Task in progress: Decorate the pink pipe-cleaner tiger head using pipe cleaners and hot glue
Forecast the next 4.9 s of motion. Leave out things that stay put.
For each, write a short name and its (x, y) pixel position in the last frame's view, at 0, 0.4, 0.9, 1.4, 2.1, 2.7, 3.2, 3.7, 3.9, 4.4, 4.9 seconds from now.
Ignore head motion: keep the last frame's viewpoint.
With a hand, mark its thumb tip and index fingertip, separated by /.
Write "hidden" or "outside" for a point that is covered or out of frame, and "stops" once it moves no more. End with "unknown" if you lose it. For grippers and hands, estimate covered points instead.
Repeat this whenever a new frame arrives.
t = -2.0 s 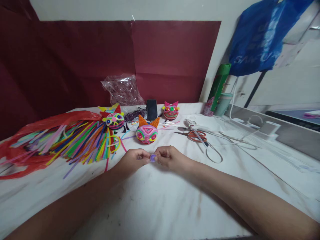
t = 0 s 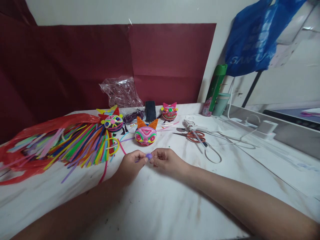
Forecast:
purple pipe-cleaner coil: (149, 157) (152, 155) (155, 148) (150, 154) (150, 157) (150, 159) (149, 159) (148, 156) (149, 156) (150, 166) (150, 156)
left hand: (148, 159)/(146, 162) (151, 161)/(148, 164) (149, 159)/(147, 156) (148, 157)/(147, 158) (149, 159)/(147, 163) (150, 161)/(148, 165) (149, 160)/(147, 163) (148, 159)/(146, 162) (148, 159)/(146, 163) (150, 169)/(149, 172) (149, 160)/(147, 162)
right hand: (147, 160)/(152, 163) (152, 155)/(156, 161) (155, 147)/(159, 153) (149, 154)/(153, 161) (151, 160)/(156, 164) (151, 160)/(157, 164) (151, 160)/(153, 165) (149, 158)/(152, 163) (149, 157)/(152, 163) (154, 169)/(156, 173) (148, 156)/(153, 162)

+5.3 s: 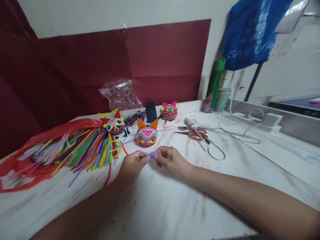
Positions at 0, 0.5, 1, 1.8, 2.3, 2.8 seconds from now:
purple pipe-cleaner coil: (153, 155) (152, 158) (153, 162) (152, 160) (153, 167) (155, 164)
left hand: (150, 157)/(149, 160) (148, 158)/(147, 164) (153, 164)/(150, 170) (151, 162)/(149, 167) (155, 167)/(150, 171) (154, 164)/(151, 169)
right hand: (150, 155)/(157, 160) (153, 159)/(156, 163) (158, 166)/(158, 169) (156, 163)/(159, 167) (158, 164)/(157, 169) (157, 159)/(155, 163)

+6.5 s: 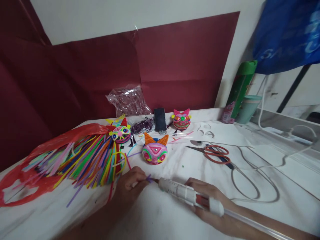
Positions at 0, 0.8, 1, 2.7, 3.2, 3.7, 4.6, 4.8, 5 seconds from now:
purple pipe-cleaner coil: (149, 179) (150, 182) (151, 182) (149, 181) (153, 187) (155, 192) (155, 191) (158, 192) (158, 193)
white hot glue gun: (186, 193) (184, 194) (184, 193) (210, 142) (204, 152) (207, 158) stops
left hand: (147, 180)/(147, 185) (149, 182)/(147, 189) (148, 183)/(147, 190) (148, 180)/(144, 187) (151, 187)/(147, 194) (152, 193)/(149, 200) (153, 191)/(150, 200) (153, 192)/(151, 201) (154, 194)/(152, 203)
right hand: (193, 207)/(193, 208) (191, 207)/(195, 209) (192, 208)/(197, 210) (207, 148)/(207, 147) (211, 154)/(206, 151) (162, 184)/(161, 189) (157, 196)/(159, 194) (154, 196)/(160, 196) (156, 197)/(161, 199)

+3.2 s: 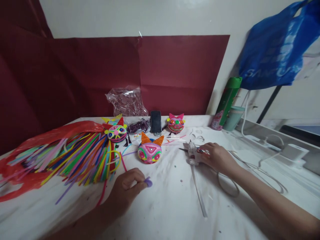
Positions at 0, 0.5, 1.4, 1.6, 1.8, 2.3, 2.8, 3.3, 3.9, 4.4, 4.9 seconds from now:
purple pipe-cleaner coil: (149, 183) (150, 187) (150, 186) (153, 187) (153, 188) (153, 189) (146, 179) (153, 188) (155, 190) (155, 193) (149, 183)
left hand: (146, 182)/(142, 189) (148, 188)/(144, 195) (148, 185)/(145, 194) (148, 187)/(145, 195) (149, 189)/(146, 197) (150, 189)/(148, 195) (147, 180)/(144, 183) (152, 189)/(148, 193) (153, 188)/(150, 193) (153, 190)/(150, 195) (148, 181)/(144, 187)
right hand: (201, 155)/(197, 153) (157, 179)/(155, 184) (152, 190)/(153, 189) (149, 190)/(154, 191) (151, 190)/(155, 194) (152, 192)/(156, 196) (158, 174)/(161, 185) (153, 191)/(156, 187) (156, 192)/(157, 185) (154, 192)/(156, 187) (161, 174)/(162, 184)

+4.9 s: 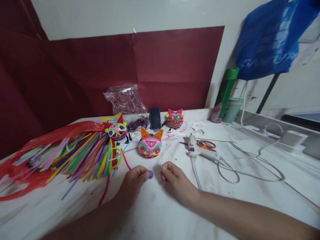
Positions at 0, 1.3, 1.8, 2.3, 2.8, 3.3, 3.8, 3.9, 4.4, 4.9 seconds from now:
purple pipe-cleaner coil: (150, 175) (155, 179) (158, 181) (158, 178) (158, 180) (156, 186) (156, 188) (156, 187) (158, 184) (157, 182)
left hand: (150, 173)/(145, 179) (153, 177)/(150, 182) (154, 181)/(152, 186) (149, 173)/(149, 180) (156, 181)/(154, 184) (151, 178)/(152, 181) (142, 167)/(138, 177) (141, 165)/(138, 173) (155, 184)/(155, 187) (154, 184)/(151, 189)
right hand: (161, 164)/(163, 174) (152, 182)/(157, 186) (154, 181)/(159, 180) (155, 177)/(159, 172) (157, 183)/(158, 176) (156, 186)/(155, 186) (153, 188)/(153, 184) (153, 188)/(153, 183) (156, 188)/(156, 182) (155, 187)/(155, 180)

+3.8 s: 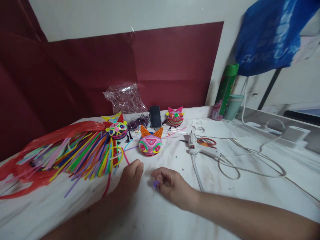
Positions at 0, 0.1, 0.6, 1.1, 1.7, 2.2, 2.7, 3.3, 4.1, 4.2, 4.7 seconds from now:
purple pipe-cleaner coil: (156, 185) (156, 184) (158, 181) (157, 179) (156, 178) (157, 176) (157, 179) (155, 175) stops
left hand: (142, 164)/(138, 174) (141, 163)/(138, 171) (155, 181)/(155, 184) (154, 181)/(151, 186) (154, 178)/(151, 183) (153, 174)/(153, 178) (155, 179)/(151, 184) (152, 174)/(150, 180) (155, 176)/(153, 181) (155, 176)/(152, 181) (150, 173)/(147, 180)
right hand: (153, 185)/(153, 181) (153, 185)/(153, 180) (156, 185)/(156, 179) (155, 184)/(155, 177) (155, 179)/(157, 182) (157, 177)/(159, 181) (157, 180)/(158, 184) (153, 177)/(156, 180) stops

